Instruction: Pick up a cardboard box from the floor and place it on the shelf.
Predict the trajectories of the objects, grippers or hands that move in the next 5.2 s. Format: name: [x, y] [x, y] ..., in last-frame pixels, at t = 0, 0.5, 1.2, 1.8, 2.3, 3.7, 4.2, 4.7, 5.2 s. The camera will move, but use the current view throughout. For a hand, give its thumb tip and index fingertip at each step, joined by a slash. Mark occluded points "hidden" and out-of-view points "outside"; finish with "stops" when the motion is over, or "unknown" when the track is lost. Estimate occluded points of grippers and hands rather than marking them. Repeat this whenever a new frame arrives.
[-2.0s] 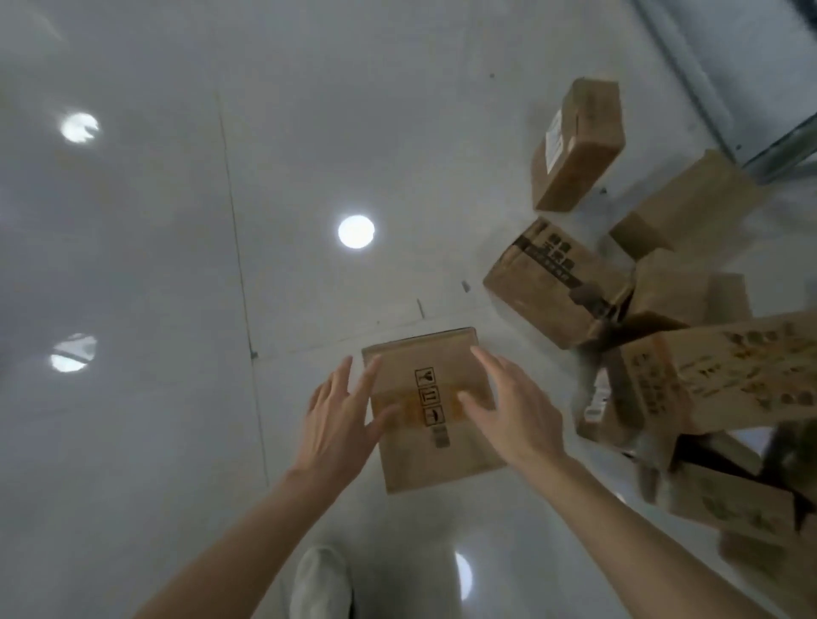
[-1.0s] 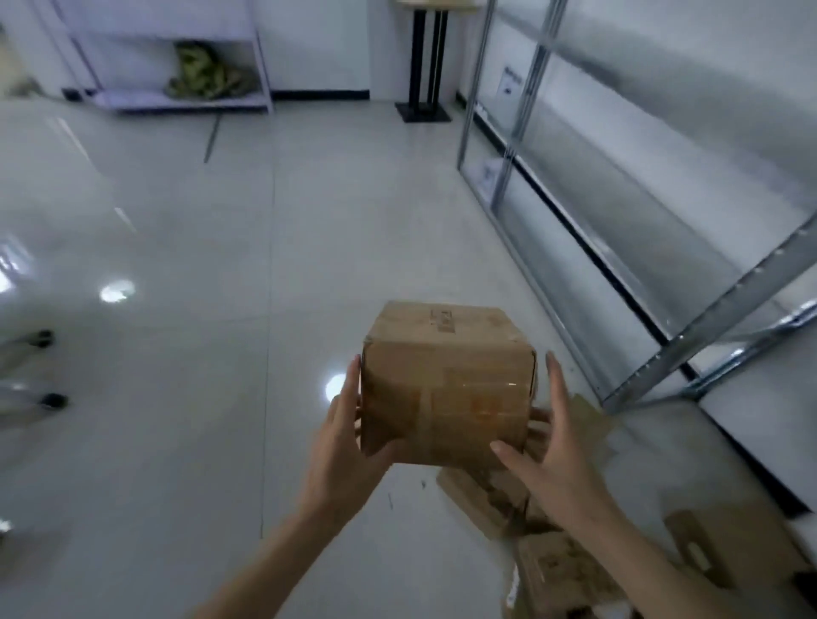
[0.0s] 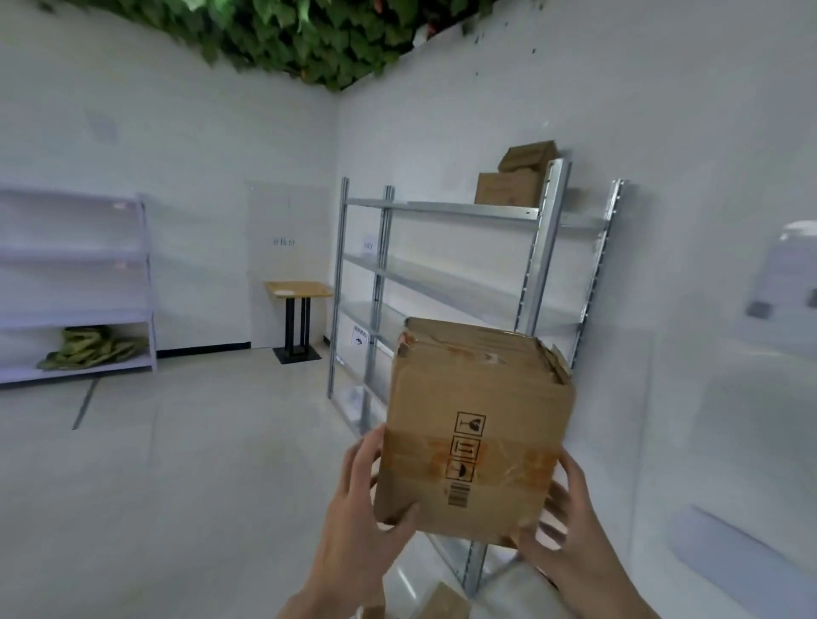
cardboard box with orange tape marked 8025: [475, 431] [755, 419] outside outside outside hidden hidden hidden hidden
left hand: [418, 510]/[387, 429] [754, 555]/[703, 414] outside outside outside unknown
right hand: [506, 542]/[545, 447] outside outside outside unknown

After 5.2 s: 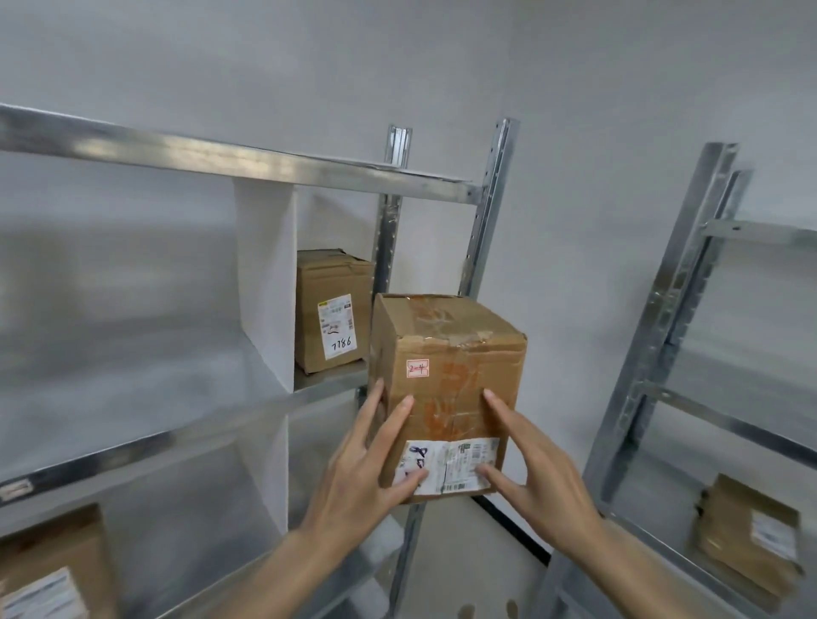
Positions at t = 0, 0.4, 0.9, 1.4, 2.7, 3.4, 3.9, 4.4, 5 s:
cardboard box with orange tape marked 8025: [444, 396] [479, 417] [484, 462] [412, 470] [346, 448] [338, 437] [347, 438] [347, 438] hidden
left hand: [425, 473]/[402, 394] [450, 493]/[426, 430] [444, 530]/[423, 476] [384, 536]/[365, 491] [328, 509]/[325, 474] [322, 493]/[318, 460] [335, 500]/[321, 469] [326, 489]/[293, 465] unknown
right hand: [477, 471]/[492, 391] [480, 483]/[488, 415] [465, 517]/[467, 454] [406, 521]/[408, 468] [352, 503]/[348, 466] [345, 487]/[341, 454] [362, 487]/[362, 455] [354, 479]/[340, 434] unknown

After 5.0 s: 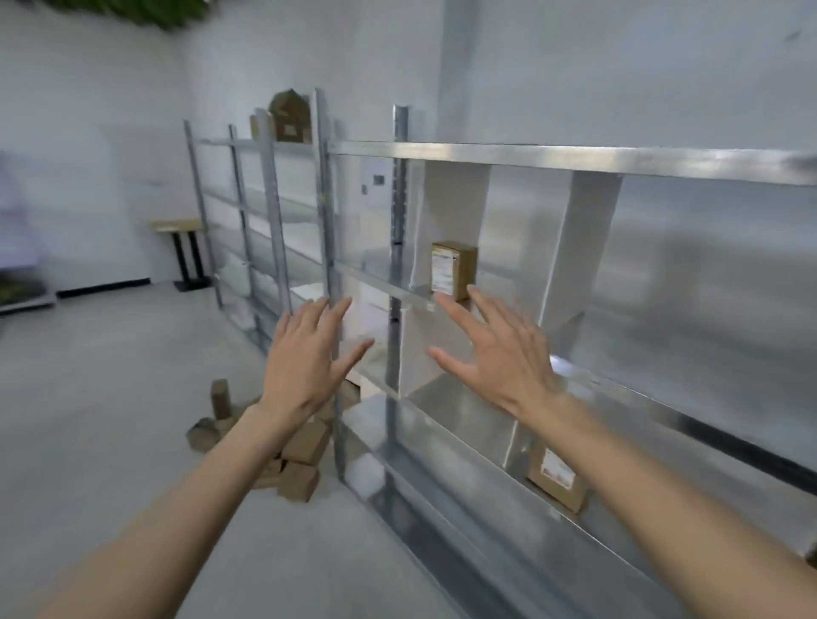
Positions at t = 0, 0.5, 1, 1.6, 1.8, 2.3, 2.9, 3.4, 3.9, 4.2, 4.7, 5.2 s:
printed cardboard box with dark patterned band marked 7786: hidden [244, 430] [244, 430] [244, 430] [244, 430] [244, 430] [244, 430] [242, 431] [245, 412] [247, 342] [212, 219] [176, 174]
left hand: [367, 338]/[343, 303] [167, 287]/[151, 269] [179, 277]/[168, 264] [178, 285]/[174, 283] [184, 304]/[180, 301] [217, 354]/[213, 352] [227, 422]/[223, 409] [230, 432]/[227, 416] [229, 416]/[227, 402] [228, 348]/[220, 330] [184, 211]/[174, 200] [141, 171]/[135, 162]
right hand: [431, 344]/[442, 287] [199, 285]/[210, 253] [201, 268]/[209, 249] [200, 278]/[210, 267] [207, 296]/[217, 288] [240, 351]/[251, 347] [247, 408]/[260, 401] [247, 412]/[262, 407] [250, 394]/[263, 388] [248, 335]/[261, 325] [222, 207]/[235, 199] [188, 153]/[195, 145]

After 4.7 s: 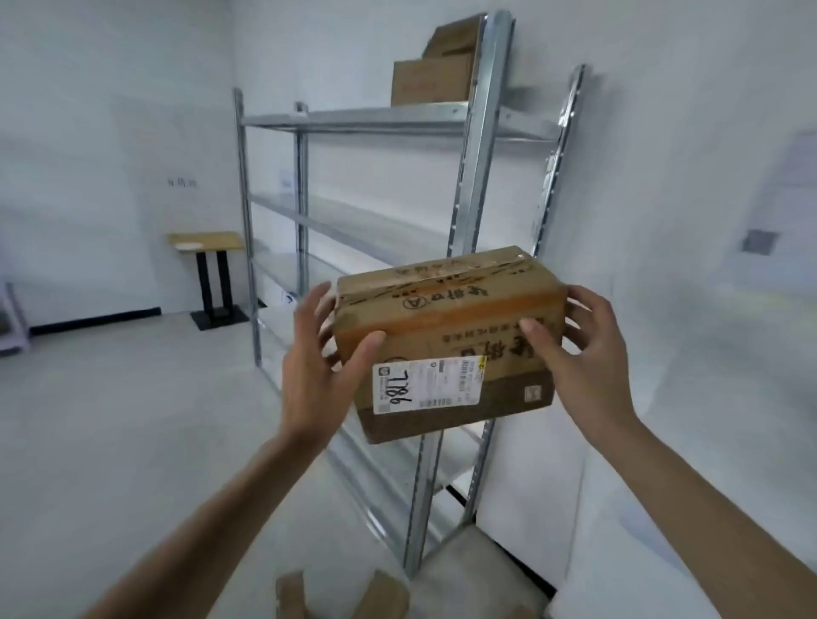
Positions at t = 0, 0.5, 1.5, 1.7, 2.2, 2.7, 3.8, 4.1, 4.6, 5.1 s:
printed cardboard box with dark patterned band marked 7786: [449, 345] [507, 174] hidden hidden hidden hidden hidden hidden hidden hidden
left hand: [378, 334]/[334, 283] [282, 138]/[226, 64] unknown
right hand: [524, 320]/[561, 284] outside unknown

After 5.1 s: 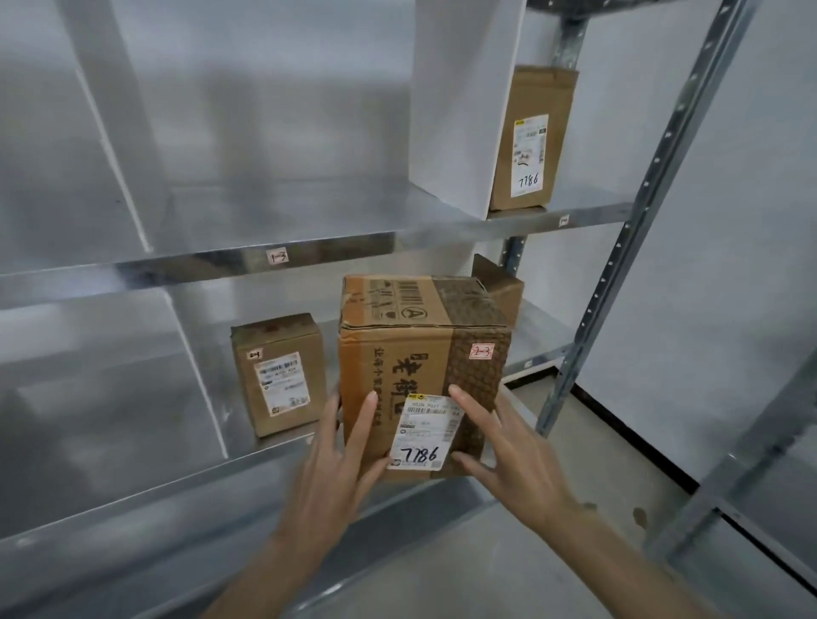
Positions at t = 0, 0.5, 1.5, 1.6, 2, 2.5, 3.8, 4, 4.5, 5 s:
printed cardboard box with dark patterned band marked 7786: [421, 375] [399, 360] [388, 346] [385, 342] [380, 330] [379, 330] hidden hidden hidden hidden
left hand: [392, 463]/[370, 387] [388, 425]/[369, 374] [380, 415]/[369, 369] [379, 410]/[368, 365] [376, 399]/[363, 354] [374, 400]/[361, 356] unknown
right hand: [454, 460]/[457, 379] [430, 423]/[427, 360] [418, 401]/[415, 360] [415, 396]/[412, 356] [410, 390]/[405, 343] [411, 387]/[408, 347] unknown

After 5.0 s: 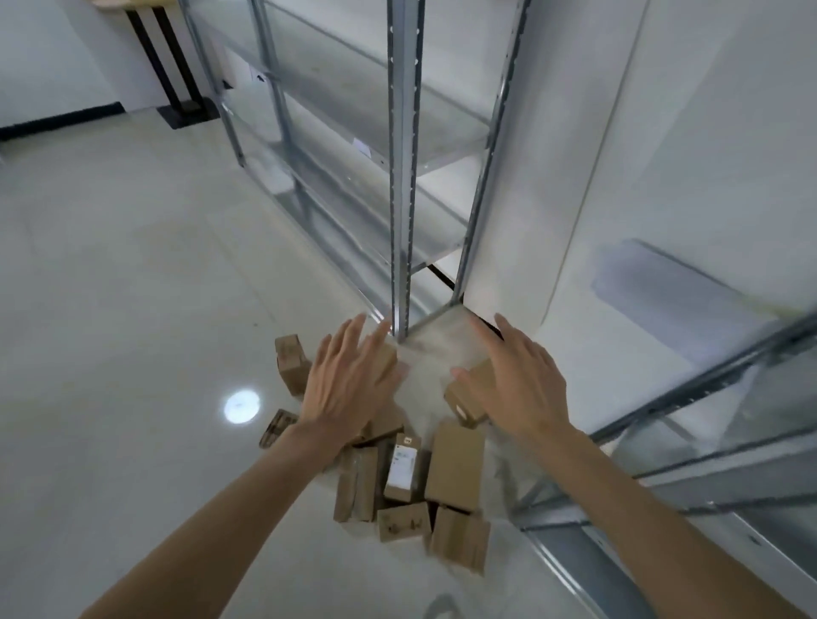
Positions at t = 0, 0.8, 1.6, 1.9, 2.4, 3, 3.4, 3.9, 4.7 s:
small narrow cardboard box with white label: [403, 467] [403, 467] [403, 467] [404, 461] [408, 426] [427, 303] [494, 134] hidden hidden
left hand: [402, 366]/[383, 324] [398, 455]/[391, 430] [398, 480]/[398, 452] [393, 483]/[397, 449] [399, 450]/[398, 415] [416, 331]/[413, 290] [459, 212]/[460, 107] unknown
right hand: [459, 365]/[476, 310] [418, 469]/[429, 442] [401, 481]/[409, 447] [404, 477]/[410, 440] [410, 442]/[417, 407] [434, 333]/[445, 279] [501, 210]/[552, 56] unknown

